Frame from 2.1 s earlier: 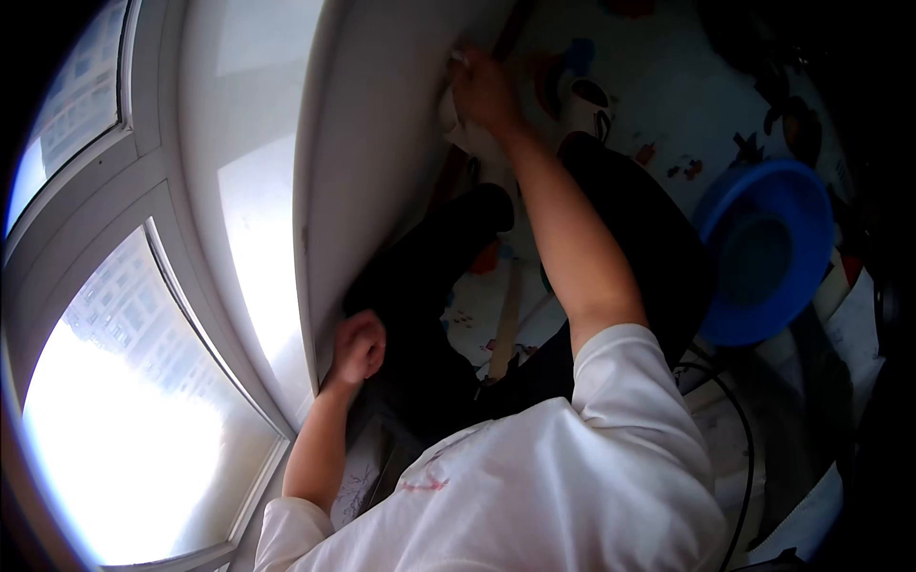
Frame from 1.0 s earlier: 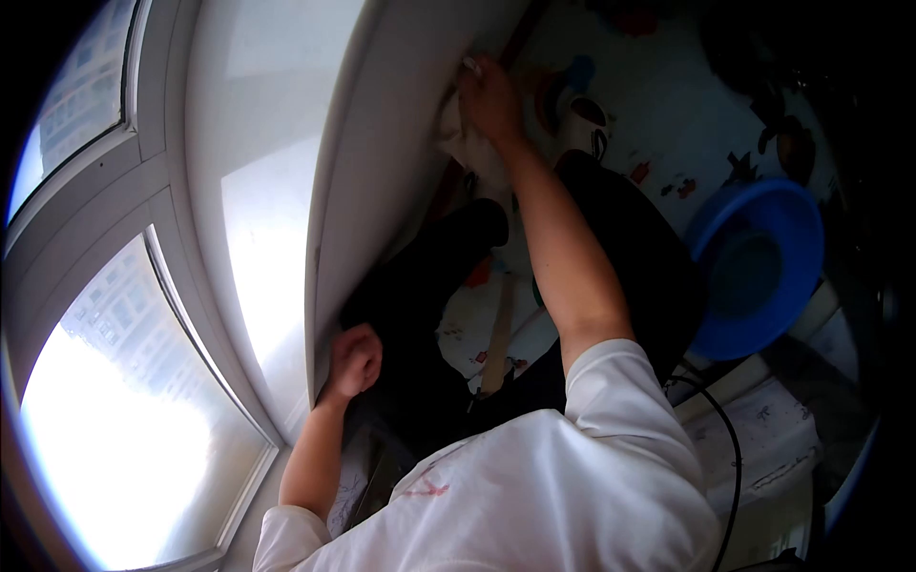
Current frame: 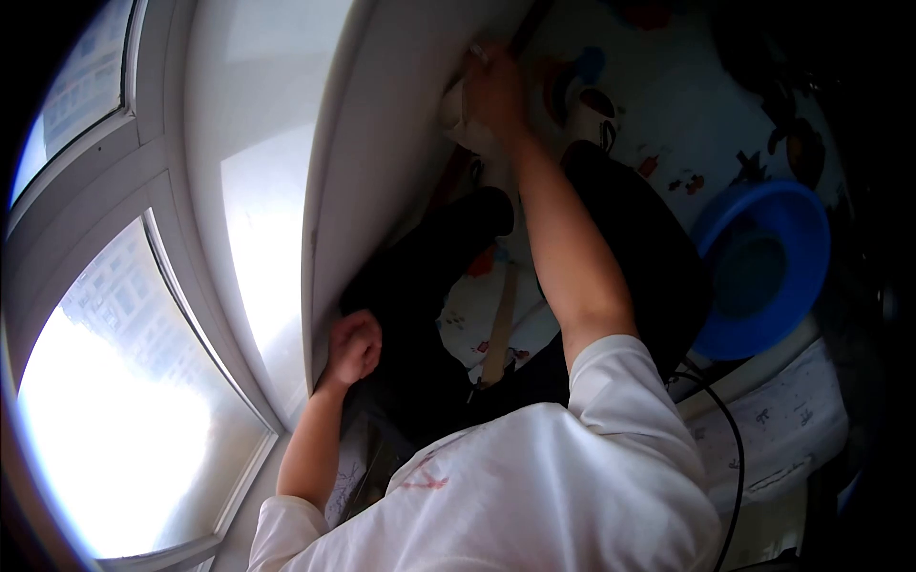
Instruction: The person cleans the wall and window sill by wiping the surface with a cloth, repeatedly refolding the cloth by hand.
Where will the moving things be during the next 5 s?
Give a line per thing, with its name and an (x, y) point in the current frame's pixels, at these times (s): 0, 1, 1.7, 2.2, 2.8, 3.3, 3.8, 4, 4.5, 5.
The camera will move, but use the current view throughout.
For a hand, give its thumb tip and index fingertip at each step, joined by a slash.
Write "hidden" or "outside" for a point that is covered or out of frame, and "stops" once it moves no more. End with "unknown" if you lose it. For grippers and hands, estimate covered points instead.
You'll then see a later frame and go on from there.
off-white cleaning cloth: (458, 114) (460, 113) (458, 119) (474, 106) (472, 109) (472, 113) (482, 107) stops
right hand: (474, 54)/(472, 51) (470, 53)/(473, 45) (470, 54)/(465, 48) (481, 43)/(484, 42) stops

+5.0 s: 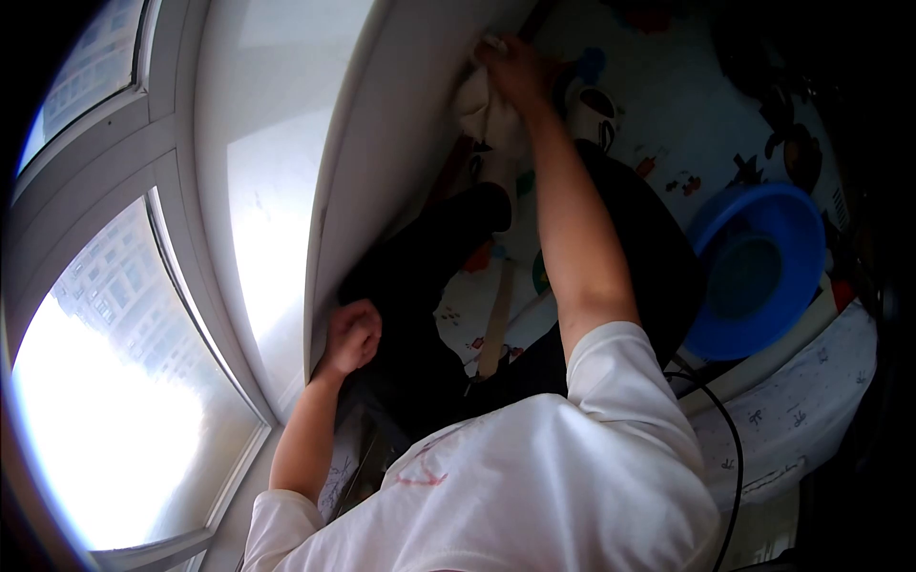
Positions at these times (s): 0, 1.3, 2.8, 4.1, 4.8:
off-white cleaning cloth: (482, 106) (484, 105) (483, 103) (490, 143) (453, 144)
right hand: (479, 44)/(487, 37) (481, 44)/(488, 36) (483, 41)/(493, 34) (483, 75)/(490, 68) (448, 84)/(455, 75)

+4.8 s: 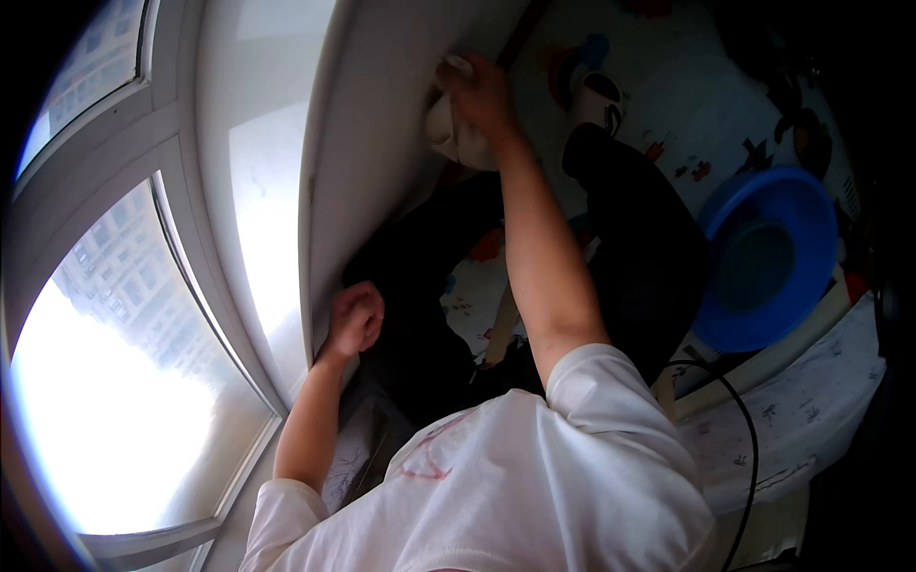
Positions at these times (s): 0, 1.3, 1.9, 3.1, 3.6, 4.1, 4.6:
off-white cleaning cloth: (452, 126) (447, 123) (449, 125) (439, 127) (442, 121) (420, 140) (430, 132)
right hand: (445, 66)/(453, 59) (444, 67)/(448, 62) (439, 71)/(443, 67) (440, 68)/(442, 60) (438, 67)/(440, 66) (420, 79)/(424, 69) (433, 69)/(437, 66)

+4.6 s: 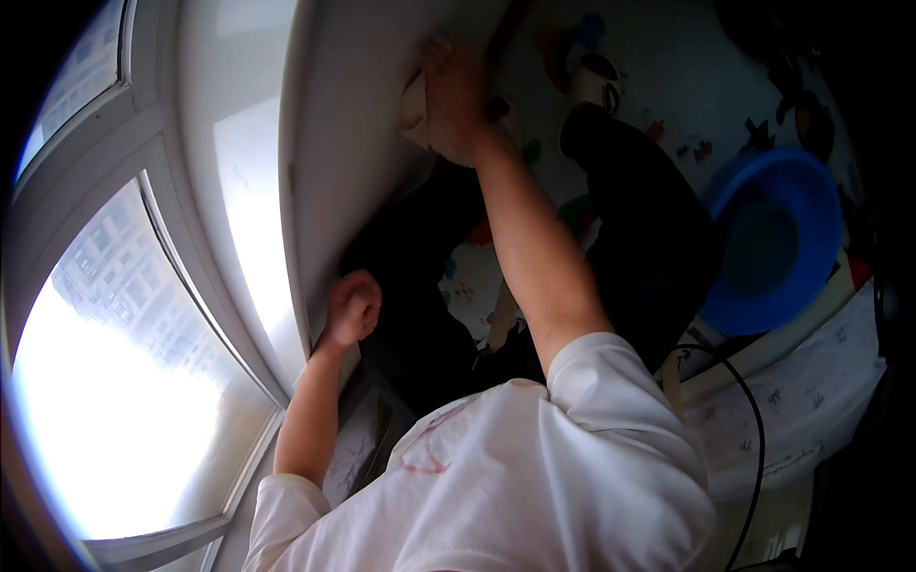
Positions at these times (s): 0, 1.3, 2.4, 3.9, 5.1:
off-white cleaning cloth: (419, 114) (410, 117) (333, 90) (355, 62) (464, 68)
right hand: (419, 50)/(424, 47) (413, 52)/(414, 53) (319, 93)/(320, 74) (342, 56)/(355, 44) (466, 7)/(466, 1)

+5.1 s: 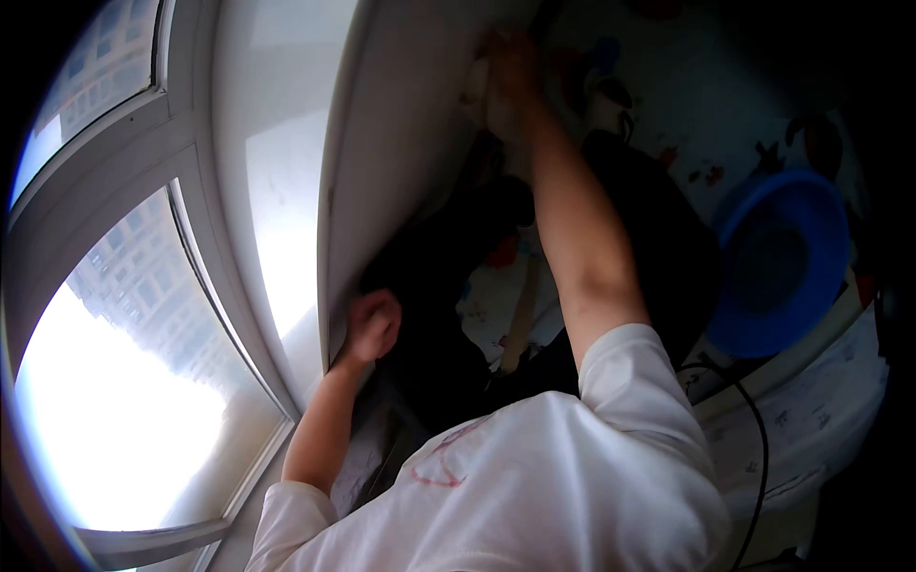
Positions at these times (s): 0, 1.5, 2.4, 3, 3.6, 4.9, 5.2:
off-white cleaning cloth: (484, 97) (482, 100) (450, 142) (455, 131) (431, 175) (486, 97) (484, 91)
left hand: (392, 308)/(392, 321) (406, 360)/(401, 361) (315, 353)/(305, 384) (314, 351)/(305, 382) (323, 347)/(310, 382) stops
right hand: (486, 38)/(486, 31) (475, 45)/(482, 32) (451, 91)/(458, 79) (456, 79)/(456, 73) (427, 118)/(433, 102) (484, 43)/(490, 34) (484, 44)/(486, 39)

